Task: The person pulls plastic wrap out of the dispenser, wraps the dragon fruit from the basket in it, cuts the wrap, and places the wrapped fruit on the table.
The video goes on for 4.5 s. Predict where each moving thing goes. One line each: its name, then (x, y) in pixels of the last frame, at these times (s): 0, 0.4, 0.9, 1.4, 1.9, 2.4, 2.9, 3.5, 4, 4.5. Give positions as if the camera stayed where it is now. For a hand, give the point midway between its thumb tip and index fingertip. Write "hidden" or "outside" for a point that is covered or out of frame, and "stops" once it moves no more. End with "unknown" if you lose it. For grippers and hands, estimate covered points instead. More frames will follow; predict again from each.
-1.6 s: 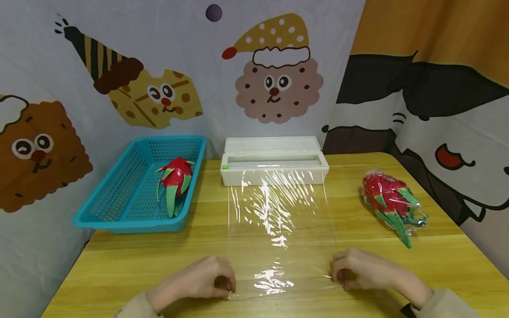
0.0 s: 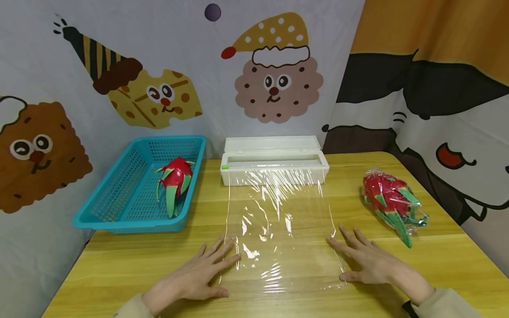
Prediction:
red dragon fruit with green leaves: (176, 179) (176, 179) (176, 179) (176, 179) (177, 178) (177, 178) (171, 164) (184, 135) (240, 154) (287, 208)
left hand: (237, 275) (237, 276) (227, 270) (189, 160) (186, 167) (186, 168) (180, 155) (195, 130) (253, 159) (298, 217)

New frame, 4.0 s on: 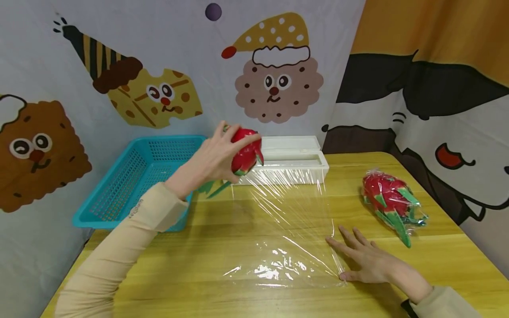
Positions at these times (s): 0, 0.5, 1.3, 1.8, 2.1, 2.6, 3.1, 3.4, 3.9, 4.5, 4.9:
red dragon fruit with green leaves: (240, 154) (287, 207) (294, 237) (294, 236) (292, 236) (292, 236) (292, 236) (292, 236) (291, 233) (291, 233) (290, 229)
sheet of clear plastic wrap: (281, 231) (281, 231) (281, 231) (281, 231) (281, 231) (281, 231) (281, 228) (281, 223) (280, 220) (280, 220) (281, 216)
left hand: (253, 159) (298, 217) (305, 250) (290, 259) (256, 286) (232, 289) (238, 263) (250, 239) (260, 237) (266, 242) (262, 235)

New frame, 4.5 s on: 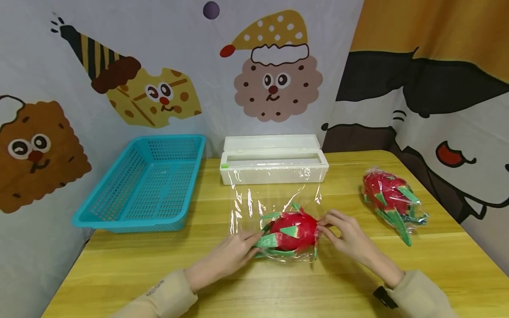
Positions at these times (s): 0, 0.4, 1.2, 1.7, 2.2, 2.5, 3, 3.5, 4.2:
red dragon fruit with green leaves: (290, 232) (290, 228) (284, 212) (286, 207) (287, 203) (285, 201) (283, 197) stops
sheet of clear plastic wrap: (280, 219) (280, 215) (279, 205) (279, 201) (278, 198) (278, 196) (277, 194) stops
left hand: (265, 242) (262, 234) (259, 210) (260, 204) (267, 203) (269, 201) (268, 201) (269, 196) (270, 195)
right hand: (319, 230) (321, 223) (310, 209) (301, 216) (304, 195) (304, 190) (302, 185) stops

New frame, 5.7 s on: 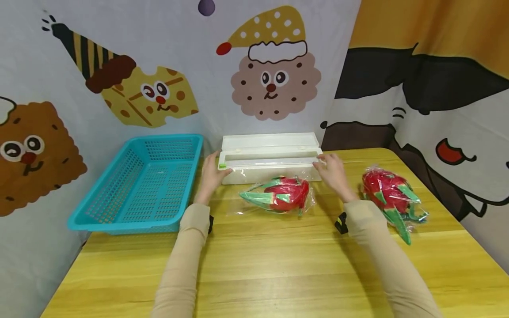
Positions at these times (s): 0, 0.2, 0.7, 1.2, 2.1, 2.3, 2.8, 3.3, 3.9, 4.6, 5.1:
small green slide cutter: (223, 166) (223, 166) (223, 166) (224, 165) (226, 163) (228, 163) (232, 163) (265, 163) (303, 163) hidden hidden
right hand: (317, 159) (307, 156) (249, 160) (224, 172) (230, 172) (232, 172) (235, 171) (258, 166) (302, 166) (316, 168) (312, 169)

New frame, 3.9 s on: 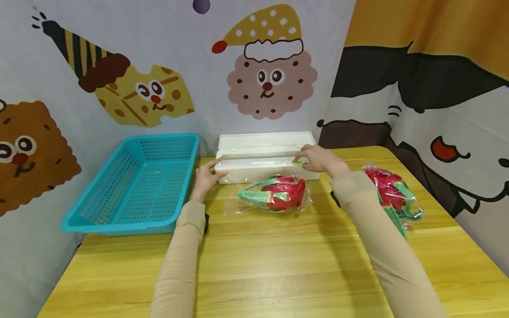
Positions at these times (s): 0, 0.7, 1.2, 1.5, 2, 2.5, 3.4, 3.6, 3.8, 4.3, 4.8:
small green slide cutter: (300, 162) hidden hidden hidden (319, 160) stops
left hand: (224, 165) (224, 165) (226, 166) (228, 168) (227, 177) (233, 189) (245, 187) (246, 185) (245, 187) (253, 195) (252, 193)
right hand: (299, 165) (313, 167) (309, 168) (311, 170) (314, 178) (314, 188) (308, 186) (308, 187) (308, 187) (307, 184) (298, 189)

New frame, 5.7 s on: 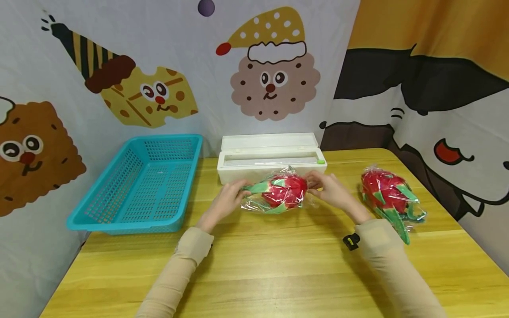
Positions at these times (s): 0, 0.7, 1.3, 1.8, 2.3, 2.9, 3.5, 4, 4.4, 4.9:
right hand: (307, 186) (309, 189) (306, 190) (311, 194) (309, 194) (291, 186) (291, 187) (297, 188) (297, 189) (297, 183)

